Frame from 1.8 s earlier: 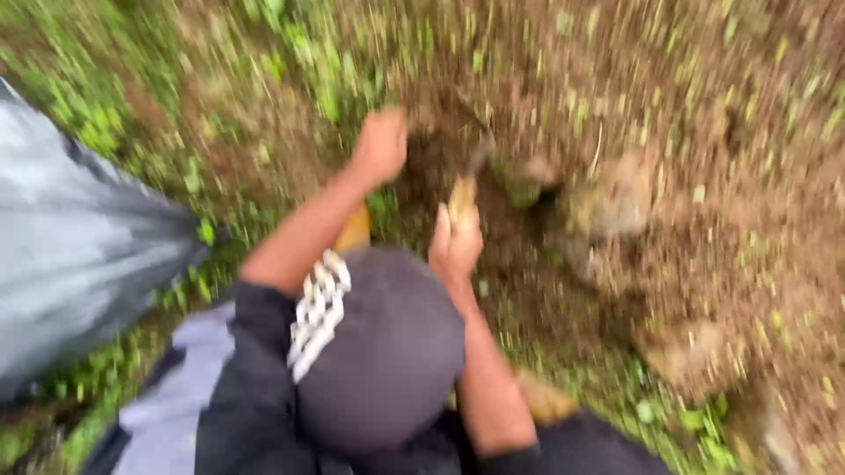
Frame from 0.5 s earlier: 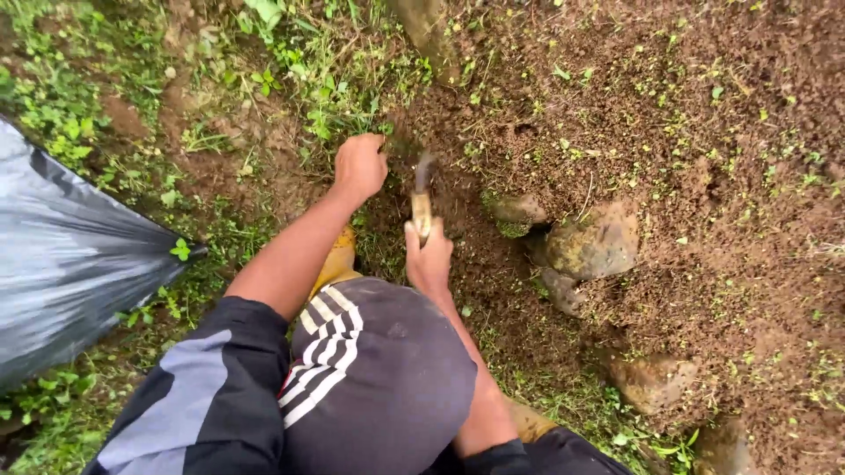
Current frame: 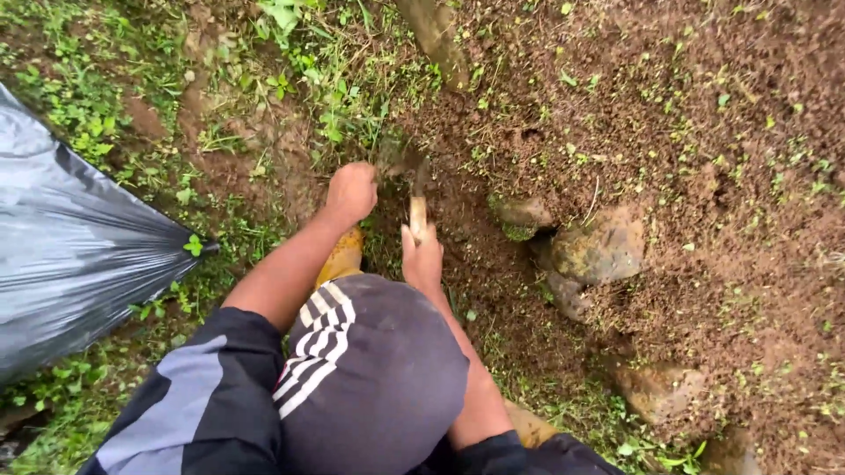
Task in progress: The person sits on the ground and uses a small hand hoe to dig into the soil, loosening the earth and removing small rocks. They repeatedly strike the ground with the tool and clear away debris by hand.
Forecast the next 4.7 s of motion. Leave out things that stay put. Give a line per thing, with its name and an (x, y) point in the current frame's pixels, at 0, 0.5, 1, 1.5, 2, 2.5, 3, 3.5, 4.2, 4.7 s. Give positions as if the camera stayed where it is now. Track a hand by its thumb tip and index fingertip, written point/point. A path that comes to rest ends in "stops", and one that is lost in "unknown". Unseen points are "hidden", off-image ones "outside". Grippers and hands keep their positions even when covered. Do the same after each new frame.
small hand hoe with wooden handle: (419, 198) (442, 211) (444, 215) (424, 226) (429, 289) (416, 248) (435, 287) (454, 289) (513, 381) (580, 373)
left hand: (371, 185)/(368, 186) (369, 227)/(363, 221) (361, 245)/(356, 234) (361, 245)/(354, 233) (363, 236)/(358, 209) (332, 239)/(328, 216) (295, 126)/(293, 132) unknown
right hand: (405, 228)/(413, 233) (412, 233)/(425, 237) (417, 232)/(422, 238) (399, 244)/(413, 247) (426, 316)/(438, 318) (418, 276)/(433, 276) (444, 314)/(450, 317) (462, 323)/(466, 323) (533, 428)/(543, 419) (575, 432)/(583, 427)

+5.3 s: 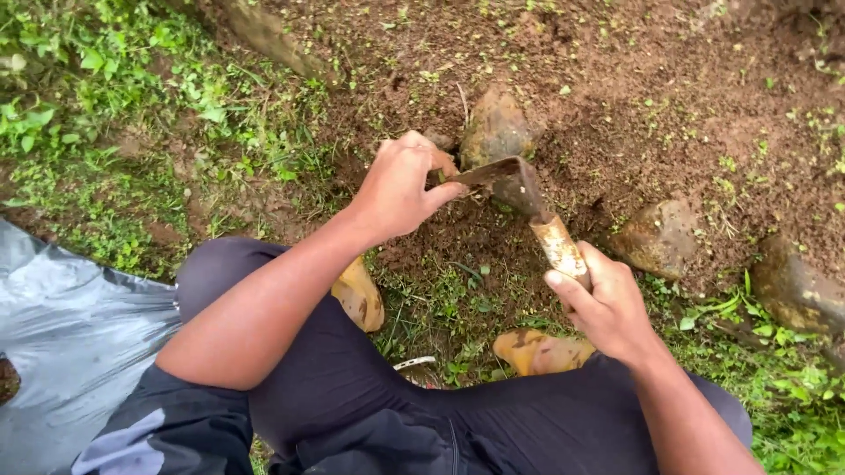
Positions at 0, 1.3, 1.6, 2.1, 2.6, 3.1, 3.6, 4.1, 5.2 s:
small hand hoe with wooden handle: (541, 218) (471, 247) (465, 221) (342, 135) (351, 158) (347, 165) (329, 153) (340, 168) (367, 178)
left hand: (454, 186)/(449, 176) (282, 123)/(278, 110) (341, 110)/(319, 87) (303, 124)/(296, 122) (315, 137)/(299, 136) (308, 154)/(306, 155) (296, 156)/(293, 154) (301, 167)/(292, 170) (332, 197)/(327, 204)
right hand: (551, 274)/(559, 285) (492, 286)/(517, 287) (467, 256)/(471, 259) (340, 168)/(348, 174) (355, 188)/(369, 190) (353, 190)/(366, 194) (339, 180)/(349, 179) (345, 199)/(357, 207) (370, 204)/(381, 205)

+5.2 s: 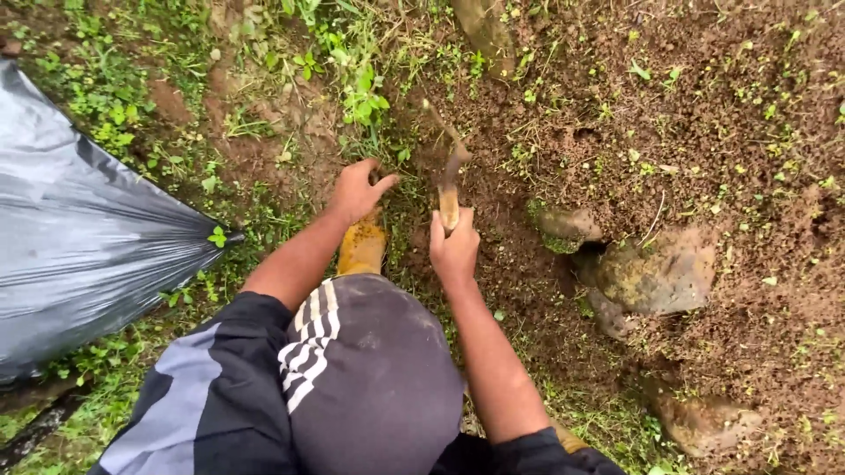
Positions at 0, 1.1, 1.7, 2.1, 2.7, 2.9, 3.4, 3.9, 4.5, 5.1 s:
small hand hoe with wooden handle: (448, 185) (443, 189) (446, 212) (427, 186) (429, 202) (432, 244) (423, 157) (393, 164) (411, 160) (404, 142)
left hand: (394, 178)/(382, 178) (393, 173)/(382, 164) (402, 160)/(391, 155) (398, 160)/(395, 157) (375, 154)/(364, 151) (373, 102)/(321, 84) (361, 112)/(367, 117) (346, 117)/(351, 133) (374, 156)/(378, 171) (382, 205)/(373, 198)
right hand: (437, 216)/(446, 221) (432, 210)/(438, 223) (433, 235)/(439, 250) (426, 221)/(433, 231) (422, 243)/(429, 251) (426, 278)/(430, 285) (417, 202)/(426, 206) (399, 199)/(409, 206) (414, 202)/(422, 208) (400, 177)/(409, 183)

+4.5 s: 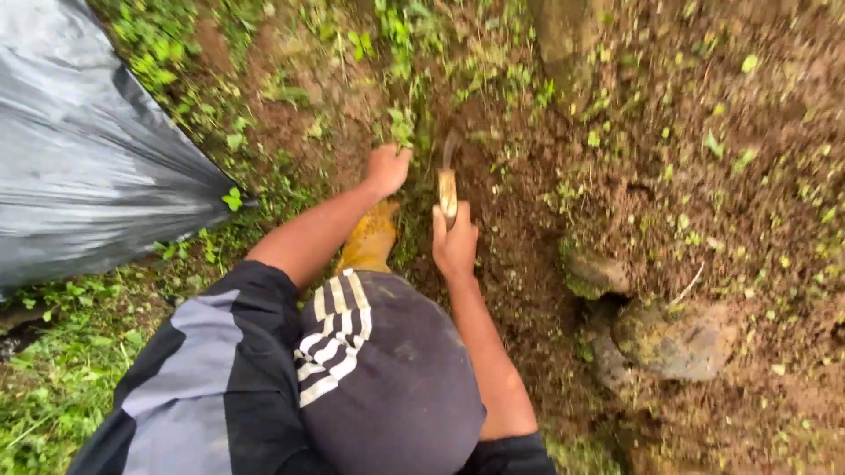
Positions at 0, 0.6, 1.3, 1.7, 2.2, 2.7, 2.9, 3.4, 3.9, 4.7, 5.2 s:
small hand hoe with wooden handle: (446, 170) (449, 153) (451, 144) (441, 145) (445, 230) (455, 247) (480, 251) (509, 184) (505, 178) (494, 167) (494, 129)
left hand: (406, 155)/(406, 171) (402, 205)/(393, 196) (401, 205)/(394, 185) (401, 205)/(394, 186) (417, 197)/(397, 162) (441, 196)/(440, 188) (421, 184)/(413, 171) (414, 250)/(425, 219) (403, 234)/(414, 210) stops
right hand: (439, 212)/(445, 219) (437, 186)/(442, 194) (440, 187)/(450, 189) (434, 186)/(446, 191) (433, 259)/(439, 263) (445, 276)/(453, 288) (454, 267)/(462, 282) (483, 213)/(487, 220) (477, 209)/(478, 218) (460, 203)/(468, 210) (473, 166)/(474, 174)

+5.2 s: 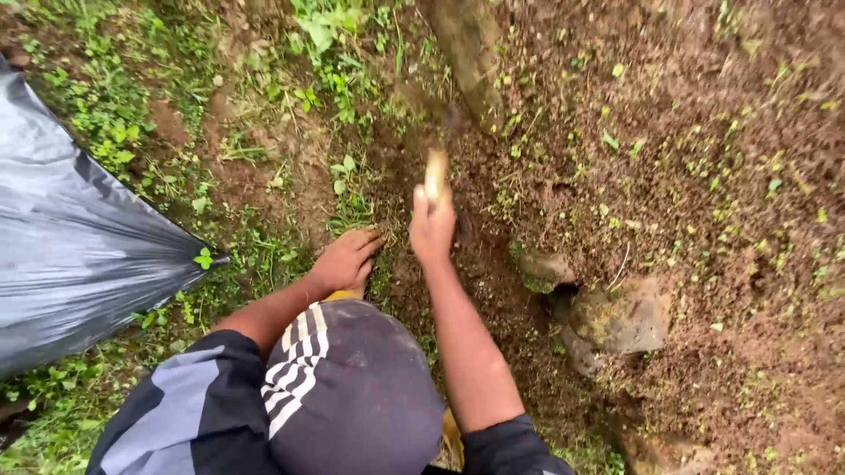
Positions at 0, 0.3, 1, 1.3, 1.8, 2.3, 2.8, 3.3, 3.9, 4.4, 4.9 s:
small hand hoe with wooden handle: (438, 152) (458, 169) (448, 166) (431, 174) (425, 177) (450, 206) (456, 153) (472, 175) (422, 270) (416, 240) (360, 117)
left hand: (374, 259)/(386, 238) (374, 262)/(386, 241) (370, 260)/(382, 241) (367, 261)/(380, 240) (382, 243)/(378, 229) (406, 140)/(392, 122) (410, 117)/(410, 114) (355, 171)/(359, 164) (360, 109)/(341, 100) (341, 105)/(333, 104) (346, 123)/(340, 117)
right hand: (425, 187)/(428, 194) (436, 198)/(436, 210) (419, 196)/(428, 204) (414, 205)/(416, 214) (408, 213)/(414, 224) (432, 233)/(432, 248) (438, 188)/(440, 204) (435, 202)/(438, 212) (411, 299)/(414, 315) (402, 271)/(407, 274) (365, 167)/(379, 166)

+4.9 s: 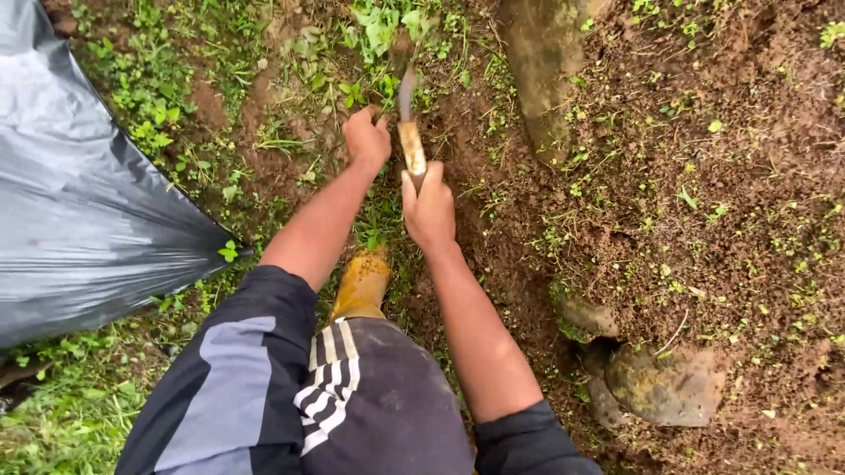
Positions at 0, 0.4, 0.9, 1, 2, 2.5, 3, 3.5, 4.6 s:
small hand hoe with wooden handle: (407, 123) (422, 127) (418, 155) (414, 198) outside outside outside outside outside
clump of weeds with roots: hidden hidden hidden hidden (808, 435) (748, 390) (754, 397) (829, 431) (793, 403)
left hand: (388, 124)/(382, 116) (386, 122)/(383, 116) (365, 136)/(362, 134) (369, 149)/(368, 143) (774, 414)/(798, 425) (737, 363)/(752, 365) (754, 380)/(763, 371) (838, 407)/outside (820, 375)/(824, 370)
right hand: (405, 177)/(418, 176) (408, 177)/(420, 183) (410, 202)/(421, 205) (410, 237)/(419, 243) outside outside outside outside outside

